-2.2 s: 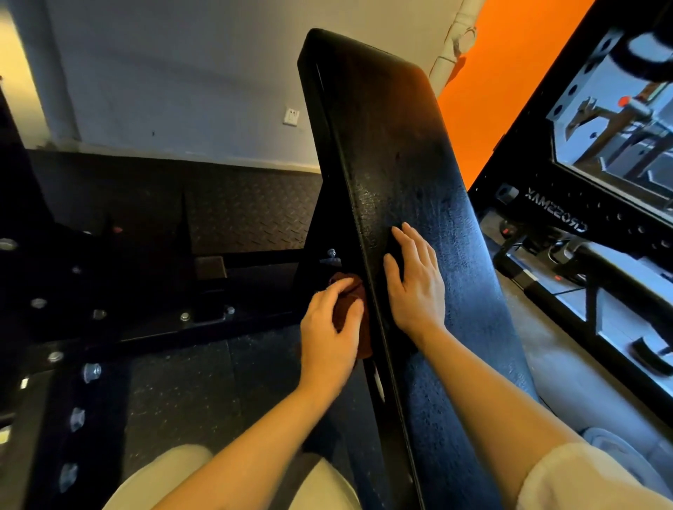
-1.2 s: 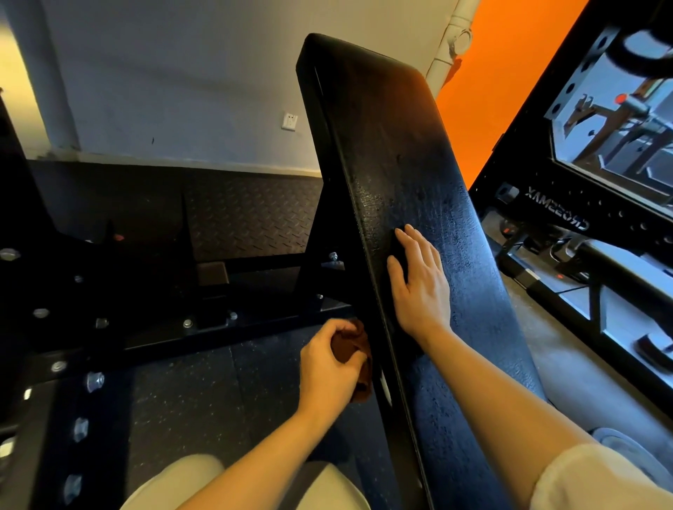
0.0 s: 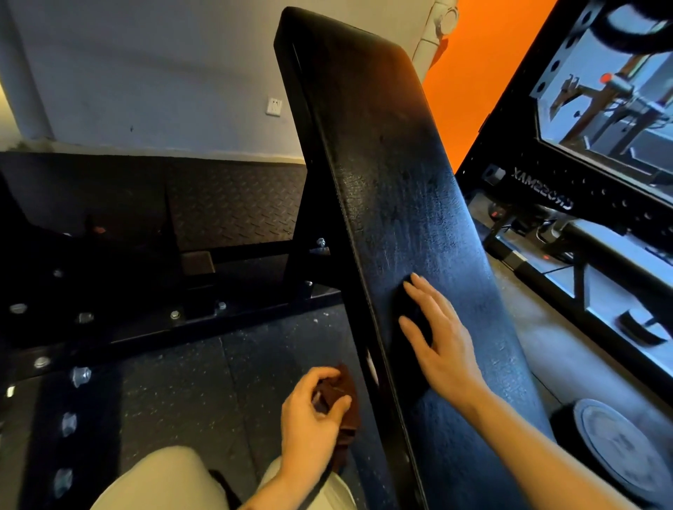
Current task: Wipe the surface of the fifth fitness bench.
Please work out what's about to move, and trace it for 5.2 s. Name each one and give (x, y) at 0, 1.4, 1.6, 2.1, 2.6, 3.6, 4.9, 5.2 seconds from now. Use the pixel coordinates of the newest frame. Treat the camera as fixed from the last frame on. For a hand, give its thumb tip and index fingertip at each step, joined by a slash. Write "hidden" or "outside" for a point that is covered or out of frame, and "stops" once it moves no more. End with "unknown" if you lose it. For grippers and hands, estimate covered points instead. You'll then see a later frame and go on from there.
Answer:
reddish-brown cleaning cloth: (338, 405) (356, 360) (359, 355) (359, 377) (362, 407) (364, 423) (362, 383) (343, 375)
left hand: (348, 397)/(348, 374) (367, 358)/(362, 338) (372, 356)/(368, 336) (367, 378)/(363, 347) (363, 372)/(362, 351) (372, 390)/(371, 371) (355, 351)/(360, 335) (336, 351)/(338, 339)
right hand: (401, 318)/(404, 283) (416, 353)/(422, 316) (418, 352)/(422, 314) (418, 357)/(423, 315) (423, 363)/(424, 314) (419, 409)/(417, 360) stops

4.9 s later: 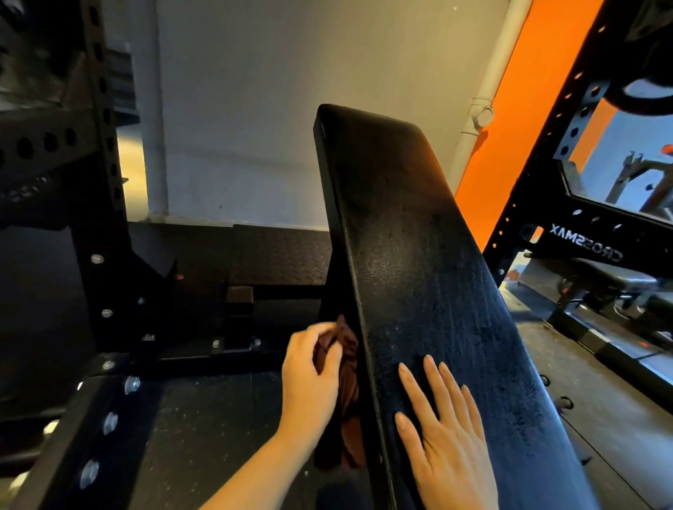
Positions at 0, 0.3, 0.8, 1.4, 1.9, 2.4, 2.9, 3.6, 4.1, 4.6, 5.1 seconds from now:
reddish-brown cleaning cloth: (343, 373) (331, 373) (355, 358) (356, 433) (365, 451) outside (372, 475) (364, 482) (349, 436) (357, 471) (372, 505)
left hand: (340, 343)/(344, 326) (328, 349)/(330, 336) (351, 333)/(347, 304) (354, 390)/(362, 376) (358, 411)/(365, 388) outside/(377, 500) (376, 439)/(374, 426) (364, 435)/(360, 430) (331, 396)/(325, 388) (353, 442)/(347, 419) (370, 480)/(381, 472)
right hand: (400, 408)/(403, 364) (401, 408)/(404, 365) (402, 407)/(403, 363) (408, 423)/(415, 379) (414, 457)/(420, 404) (415, 474)/(421, 417) (416, 474)/(423, 418) (418, 477)/(423, 419) (417, 477)/(422, 421) (419, 480)/(423, 421) (422, 497)/(430, 431)

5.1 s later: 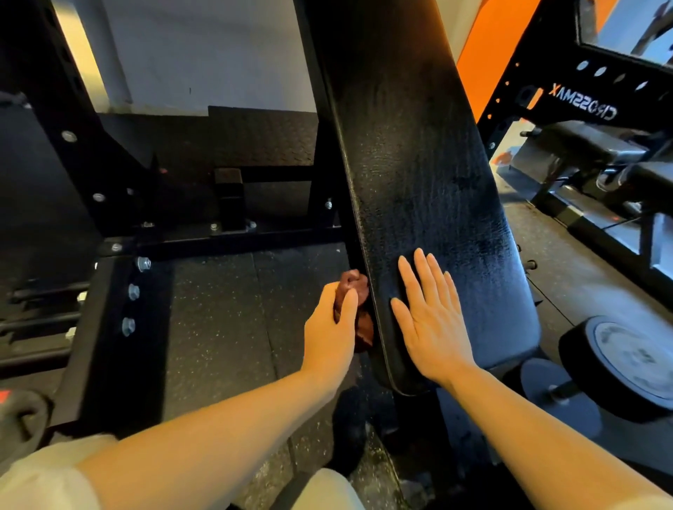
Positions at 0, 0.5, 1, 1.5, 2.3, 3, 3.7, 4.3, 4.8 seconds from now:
reddish-brown cleaning cloth: (356, 303) (364, 345) (377, 386) (423, 267) (378, 207) (354, 162) (314, 68) (369, 169) (421, 252)
left hand: (355, 286)/(364, 282) (374, 355)/(361, 342) (387, 397)/(376, 377) (365, 242)/(387, 232) (339, 201)/(354, 185) (321, 160)/(327, 141) (318, 126)/(324, 113) (343, 193)/(342, 173) (373, 348)/(365, 319)
right hand: (396, 297)/(406, 256) (409, 333)/(413, 288) (423, 351)/(423, 304) (430, 279)/(437, 218) (368, 230)/(372, 184) (362, 175)/(352, 147) (310, 74)/(299, 53) (365, 187)/(355, 158) (425, 263)/(421, 233)

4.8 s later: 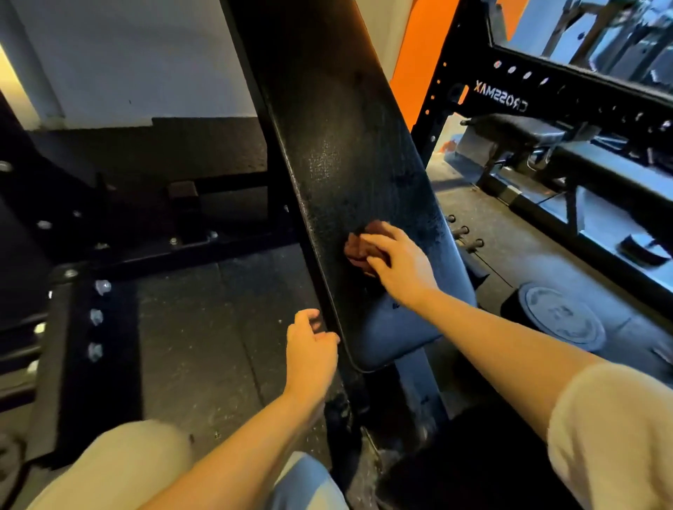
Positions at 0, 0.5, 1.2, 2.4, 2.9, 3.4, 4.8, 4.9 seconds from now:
reddish-brown cleaning cloth: (366, 247) (337, 374) outside outside outside outside outside outside
left hand: (332, 337)/(324, 312) (329, 363)/(328, 345) outside outside outside outside outside outside
right hand: (371, 257)/(365, 230) (335, 410)/(325, 346) outside outside outside outside outside outside

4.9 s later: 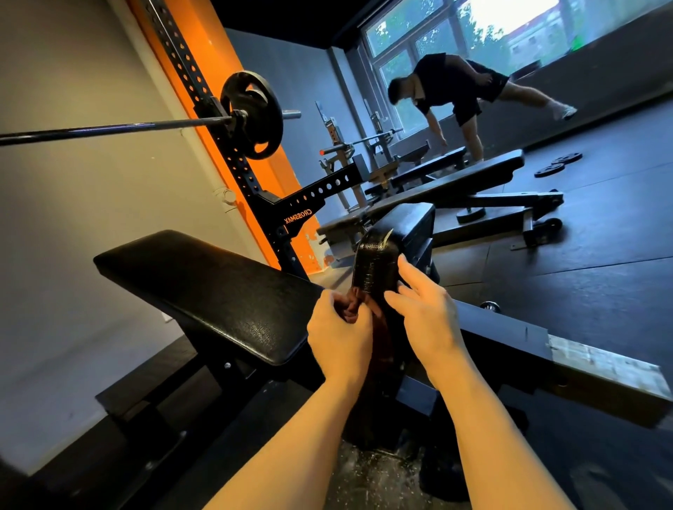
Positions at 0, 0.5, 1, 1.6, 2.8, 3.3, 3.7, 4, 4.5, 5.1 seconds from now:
reddish-brown cleaning cloth: (363, 312) (371, 298) (361, 268) (371, 306) (355, 320) (364, 338) (369, 364) (372, 316) (375, 316) (361, 348)
left hand: (361, 302)/(354, 307) (373, 317)/(363, 282) (367, 287)/(353, 250) (376, 329)/(370, 289) (346, 338)/(348, 307) (353, 349)/(359, 324) (366, 366)/(358, 343) (377, 330)/(363, 306) (372, 338)/(366, 304) (357, 368)/(356, 339)
right hand: (380, 291)/(399, 251) (385, 287)/(398, 253) (386, 286)/(398, 250) (400, 282)/(397, 255) (398, 312)/(396, 286) (396, 313)/(397, 286) (401, 320)/(398, 295) (402, 320)/(395, 296) (399, 318)/(394, 296) (396, 316)/(395, 294)

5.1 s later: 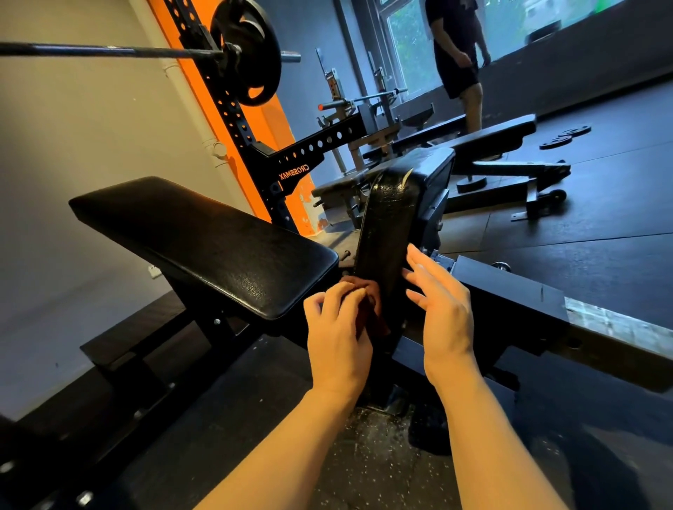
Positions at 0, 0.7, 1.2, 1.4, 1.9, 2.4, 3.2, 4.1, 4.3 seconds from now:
reddish-brown cleaning cloth: (367, 301) (361, 277) (363, 311) (362, 344) (345, 378) (337, 425) (354, 370) (355, 377) (334, 403)
left hand: (360, 322)/(362, 291) (355, 299)/(355, 267) (359, 338)/(354, 308) (355, 370)/(351, 339) (350, 398)/(338, 365) (339, 426)/(329, 414) (363, 375)/(350, 360) (355, 380)/(337, 355) (336, 404)/(323, 385)
right hand: (412, 265)/(411, 242) (406, 296)/(410, 269) (387, 326)/(388, 286) (406, 347)/(393, 292) (418, 360)/(390, 293) (416, 355)/(391, 304) (404, 388)/(386, 333) (395, 386)/(384, 328) (396, 386)/(382, 329)

